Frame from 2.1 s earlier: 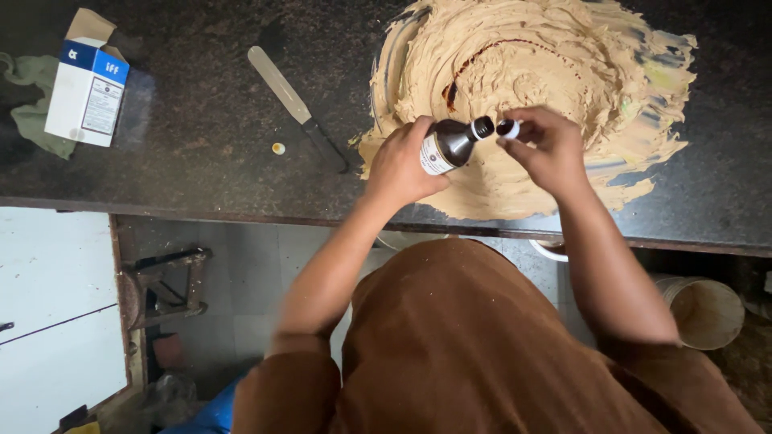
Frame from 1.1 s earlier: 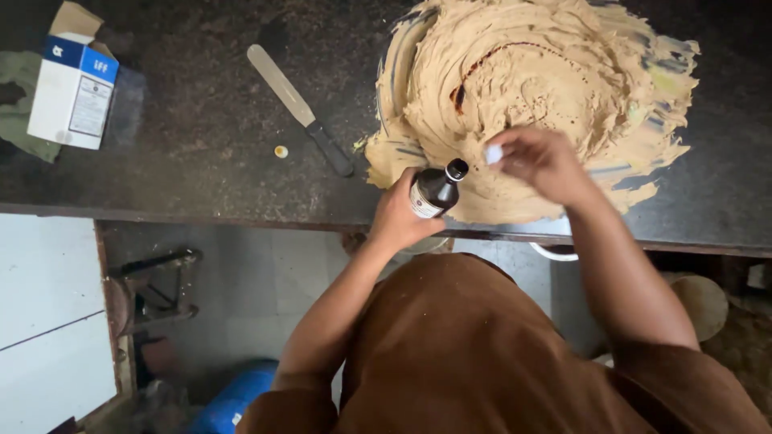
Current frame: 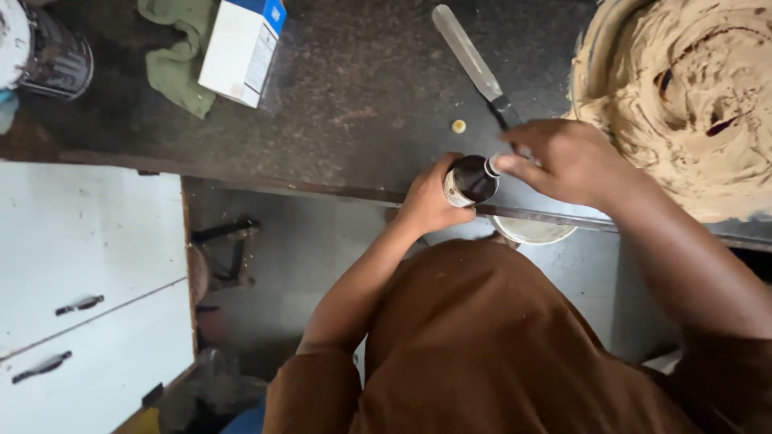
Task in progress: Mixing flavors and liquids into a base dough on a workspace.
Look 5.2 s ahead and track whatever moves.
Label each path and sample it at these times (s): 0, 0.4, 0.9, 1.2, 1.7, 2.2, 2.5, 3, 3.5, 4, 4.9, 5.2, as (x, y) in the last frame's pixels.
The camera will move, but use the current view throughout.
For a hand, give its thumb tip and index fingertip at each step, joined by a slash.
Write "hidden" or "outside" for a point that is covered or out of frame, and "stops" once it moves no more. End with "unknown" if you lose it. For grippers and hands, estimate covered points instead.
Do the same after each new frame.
brown glass flavoring bottle: (469, 181) (451, 176) (457, 175) (486, 184) (479, 152) outside outside hidden hidden hidden hidden hidden
small white bottle cap: (493, 165) (475, 163) (493, 160) (529, 174) (506, 138) outside hidden hidden hidden hidden hidden hidden
white cabinet door with lettering inside: (96, 368) (96, 368) (96, 368) (96, 368) (96, 368) (96, 368) (96, 368) (96, 368) (96, 368) (96, 368) (96, 368) (25, 391)
left hand: (472, 208)/(463, 158) (450, 205)/(446, 153) (461, 202)/(455, 150) (481, 212)/(475, 154) (480, 173)/(462, 126) (487, 25)/outside (394, 100)/(365, 71) (407, 106)/(388, 73) (406, 193)/(387, 160) (311, 258)/(285, 228) (60, 339)/(66, 335) (69, 369)/(73, 364)
right hand: (498, 170)/(511, 146) (478, 176)/(490, 145) (501, 175)/(508, 150) (530, 179)/(527, 158) (504, 138)/(501, 123) outside outside outside (510, 193)/(500, 184) (360, 231)/(352, 207) (97, 301)/(66, 289) (78, 314)/(53, 309)

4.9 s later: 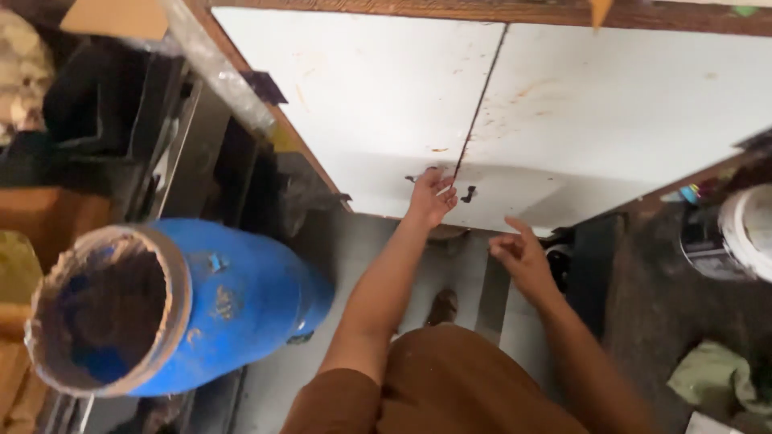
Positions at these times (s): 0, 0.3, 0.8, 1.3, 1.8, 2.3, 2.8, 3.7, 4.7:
white cabinet door with lettering inside: (368, 108) (385, 115) (296, 180) (263, 180) (227, 187) stops
plain white cabinet door: (597, 121) (597, 121) (597, 121) (564, 141) (630, 250) (630, 279) (630, 279) (630, 279) (621, 268)
large dark purple syrup bottle: hidden hidden (467, 80) (467, 80) (467, 80) (467, 80) (463, 80) hidden (510, 65)
small pink nozzle bottle: hidden hidden (418, 72) (418, 72) (418, 72) (418, 72) (435, 58) hidden hidden
left hand: (440, 176)/(437, 174) (404, 168)/(409, 174) (328, 286)/(332, 274) (298, 319)/(295, 302) (329, 314)/(331, 311) (432, 186)/(393, 143) (435, 80)/(401, 40) (434, 72)/(435, 60) (428, 225)/(444, 150)
right hand: (494, 252)/(506, 221) (482, 230)/(485, 202) (442, 222)/(441, 191) (455, 197)/(457, 182) (458, 322)/(463, 310) (449, 316)/(463, 278) (442, 115)/(523, 73) (485, 88)/(495, 71) (408, 201)/(476, 165)

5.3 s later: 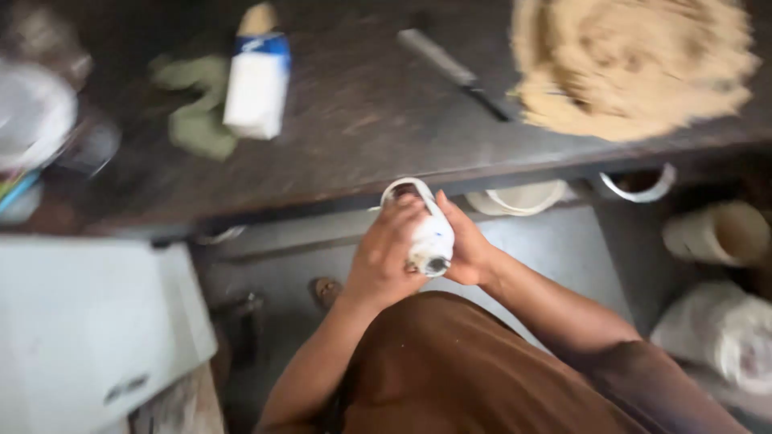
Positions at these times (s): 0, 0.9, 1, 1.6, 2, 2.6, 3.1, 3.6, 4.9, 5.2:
black-handled palette knife: (458, 75) (442, 80) (440, 78) (437, 91) stops
white squeeze bottle with brown label: (420, 227) (661, 3) outside outside outside outside outside outside outside outside
left hand: (436, 258)/(415, 210) (464, 123)/(471, 112) (462, 125)/(469, 115) (515, 117)/(503, 107) (515, 117)/(502, 107) (512, 119)/(500, 110) (511, 119)/(500, 111) (505, 125)/(499, 112) stops
right hand: (438, 194)/(398, 212) (641, 19)/outside (640, 7)/outside outside outside outside outside outside outside outside

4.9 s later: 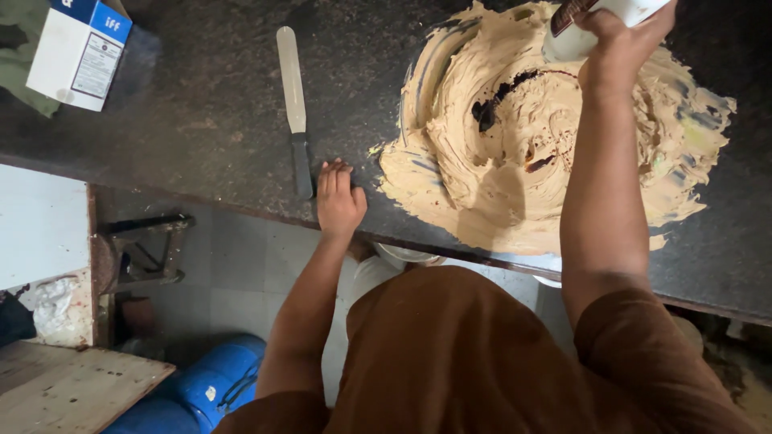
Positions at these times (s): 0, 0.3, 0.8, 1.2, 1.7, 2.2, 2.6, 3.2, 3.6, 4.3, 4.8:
white squeeze bottle with brown label: (594, 17) (611, 15) (641, 24) (671, 39) (717, 70) (732, 104) (671, 122) (610, 137) (608, 142) (593, 114) (554, 94)
right hand: (595, 18)/outside (612, 10)/outside (650, 10)/outside (682, 17)/outside (707, 63)/(767, 38) (704, 104)/outside (651, 128)/(713, 85) (595, 146)/(639, 102) (591, 152)/(634, 109) (575, 125)/(626, 74) (543, 107)/(579, 50)

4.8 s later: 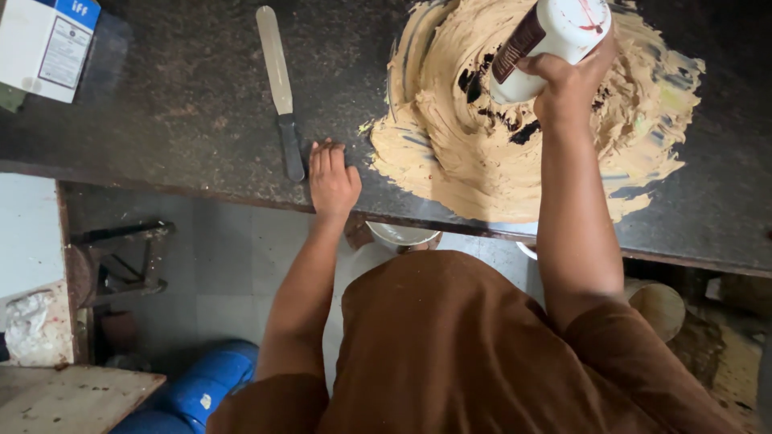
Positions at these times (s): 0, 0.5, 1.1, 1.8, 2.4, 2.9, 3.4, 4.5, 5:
white squeeze bottle with brown label: (548, 47) (527, 22) (536, 13) (515, 54) (182, 141) (77, 121) stops
left hand: (347, 162)/(342, 144) (347, 162)/(342, 146) (346, 163)/(342, 145) (356, 169)/(344, 140) (245, 143)/(191, 122) (192, 200)/(166, 197) outside outside outside
right hand: (536, 64)/(567, 4) (524, 35)/outside (537, 25)/outside (555, 30)/(533, 30) (274, 141)/(269, 160) (235, 219)/(240, 224) outside outside outside

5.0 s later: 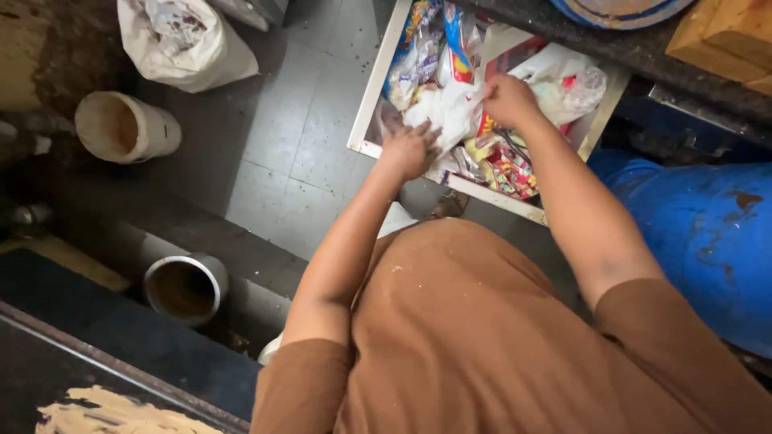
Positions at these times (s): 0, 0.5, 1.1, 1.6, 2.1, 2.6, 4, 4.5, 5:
metal drawer: (489, 108) (489, 108) (505, 88) (497, 58) (497, 58) (497, 58) hidden hidden hidden
crumpled white plastic bag: (444, 116) (478, 39) (478, 39) (478, 39) (478, 39) hidden hidden hidden hidden
white and red printed packet: (485, 111) (489, 103) (636, 136) (654, 286) (667, 402) outside hidden outside outside
left hand: (447, 145)/(444, 118) (420, 179)/(411, 147) (461, 124)/(469, 67) (606, 284)/(661, 253) (633, 392)/(697, 409) outside unknown
right hand: (475, 117)/(477, 107) (498, 113)/(502, 96) (680, 163)/(708, 154) (726, 294)/outside (690, 429)/(738, 424) outside unknown

